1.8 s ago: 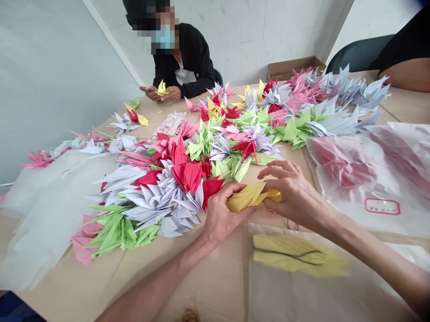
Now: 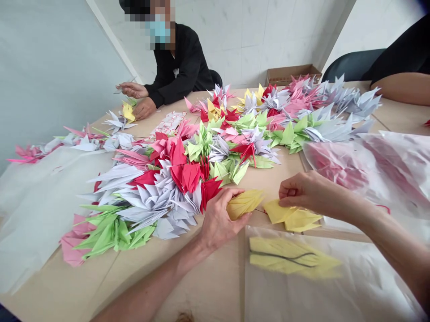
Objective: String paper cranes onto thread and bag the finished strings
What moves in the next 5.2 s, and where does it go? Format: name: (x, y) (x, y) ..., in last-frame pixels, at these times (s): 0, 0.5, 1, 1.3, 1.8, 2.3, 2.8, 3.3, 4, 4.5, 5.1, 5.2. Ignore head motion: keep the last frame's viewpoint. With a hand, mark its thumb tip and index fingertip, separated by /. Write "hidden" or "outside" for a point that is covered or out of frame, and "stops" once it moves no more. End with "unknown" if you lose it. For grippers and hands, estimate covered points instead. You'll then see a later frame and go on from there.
string of yellow paper cranes: (251, 203) (253, 202) (253, 201) (252, 201) (252, 201) (253, 201) (249, 197) (248, 192) (247, 191) (247, 196) stops
left hand: (249, 213)/(246, 194) (248, 215)/(247, 196) (247, 214)/(247, 196) (247, 214)/(245, 195) (247, 214)/(243, 195) (247, 214)/(244, 195) (252, 209)/(242, 190) (248, 206)/(238, 187) (247, 205)/(237, 187) (250, 208)/(240, 189) (249, 210)/(242, 192) (249, 211)/(242, 193)
right hand: (281, 201)/(292, 205) (283, 183)/(290, 189) (277, 185)/(284, 191) (277, 187)/(282, 193) (276, 187)/(281, 192) (269, 190)/(275, 194) (268, 183)/(269, 172) (264, 207)/(251, 170) (272, 186)/(267, 182) (273, 182)/(277, 191) (278, 175)/(281, 183) (278, 175)/(282, 184)

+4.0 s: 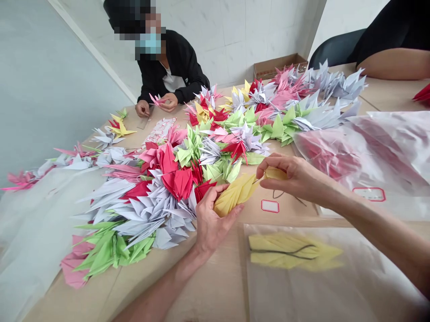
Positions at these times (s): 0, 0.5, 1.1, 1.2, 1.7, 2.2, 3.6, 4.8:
string of yellow paper cranes: (240, 191) (241, 196) (243, 198) (243, 199) (245, 199) (247, 196) (249, 189) (251, 197)
left hand: (241, 205)/(230, 188) (245, 208)/(234, 190) (244, 210)/(235, 193) (245, 211)/(236, 193) (243, 211)/(237, 195) (250, 215)/(237, 185) (248, 206)/(241, 184) (254, 210)/(245, 185)
right hand: (264, 182)/(259, 179) (264, 179)/(269, 187) (269, 171)/(274, 178) (269, 171)/(274, 179) (268, 176)/(273, 182) (291, 178)/(288, 171) (275, 170)/(273, 169) (265, 187)/(268, 186)

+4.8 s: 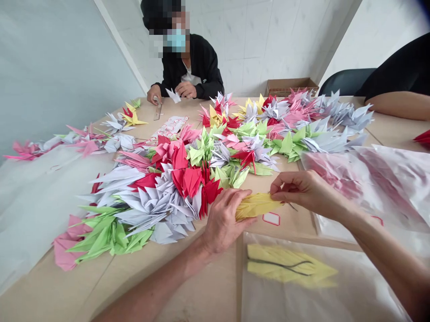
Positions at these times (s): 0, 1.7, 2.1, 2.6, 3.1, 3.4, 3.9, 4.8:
string of yellow paper cranes: (257, 205) (254, 202) (252, 202) (254, 204) (250, 207) (247, 209) (245, 211) (243, 214)
left hand: (258, 219)/(252, 193) (257, 218)/(248, 193) (261, 220)/(245, 180) (251, 219)/(259, 203) (256, 230)/(261, 208) (256, 227)/(261, 212) (258, 218)/(258, 211) (260, 211)/(258, 208)

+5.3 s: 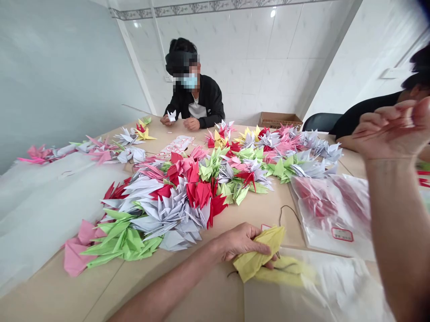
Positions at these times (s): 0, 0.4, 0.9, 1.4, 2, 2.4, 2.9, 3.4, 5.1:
string of yellow paper cranes: (260, 252) (262, 242) (254, 212) (263, 212) (264, 216) (263, 217) (263, 222) (264, 214) (268, 212)
left hand: (278, 256)/(276, 252) (278, 243)/(277, 242) (269, 203)/(267, 205) (281, 209)/(276, 205) (284, 212)/(279, 209) (285, 213)/(275, 201) (289, 223)/(277, 203) (277, 210)/(276, 207) (280, 223)/(280, 197)

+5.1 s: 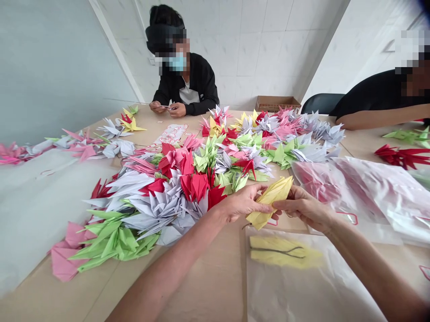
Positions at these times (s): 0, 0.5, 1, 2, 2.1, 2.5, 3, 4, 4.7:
string of yellow paper cranes: (270, 202) (265, 204) (262, 201) (272, 203) (273, 204) (273, 207) (269, 199) (261, 191) (260, 190)
left hand: (284, 214)/(282, 185) (274, 215)/(273, 180) (270, 213)/(274, 202) (279, 202)/(272, 200) (280, 199)/(273, 200) (285, 212)/(277, 187) (278, 205)/(266, 163) (263, 186)/(261, 169) (261, 185)/(256, 172)
right hand: (271, 204)/(270, 202) (296, 192)/(294, 202) (322, 174)/(323, 175) (275, 191)/(276, 197) (274, 191)/(277, 198) (273, 193)/(273, 198) (274, 194)/(282, 205) (293, 198)/(285, 203) (288, 213)/(276, 215)

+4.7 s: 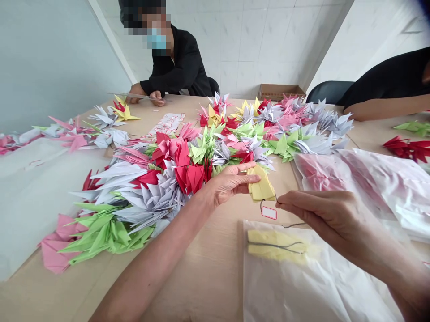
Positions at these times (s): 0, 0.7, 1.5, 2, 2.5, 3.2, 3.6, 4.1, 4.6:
string of yellow paper cranes: (260, 183) (260, 186) (275, 210) (278, 213) (287, 219) (280, 217) (280, 218) (278, 216) (274, 211)
left hand: (262, 178)/(257, 164) (266, 181)/(257, 162) (276, 204)/(296, 173) (278, 212)/(292, 171) (294, 205)/(289, 175) (283, 208)/(288, 171) (282, 209)/(291, 170) (278, 206)/(292, 174) (274, 203)/(289, 175)
right hand: (290, 209)/(277, 211) (274, 214)/(269, 222) (295, 179)/(301, 186) (294, 178)/(296, 184) (293, 182)/(291, 185) (295, 184)/(298, 191) (294, 183)/(296, 188) (293, 184)/(301, 191) (294, 186)/(289, 188)

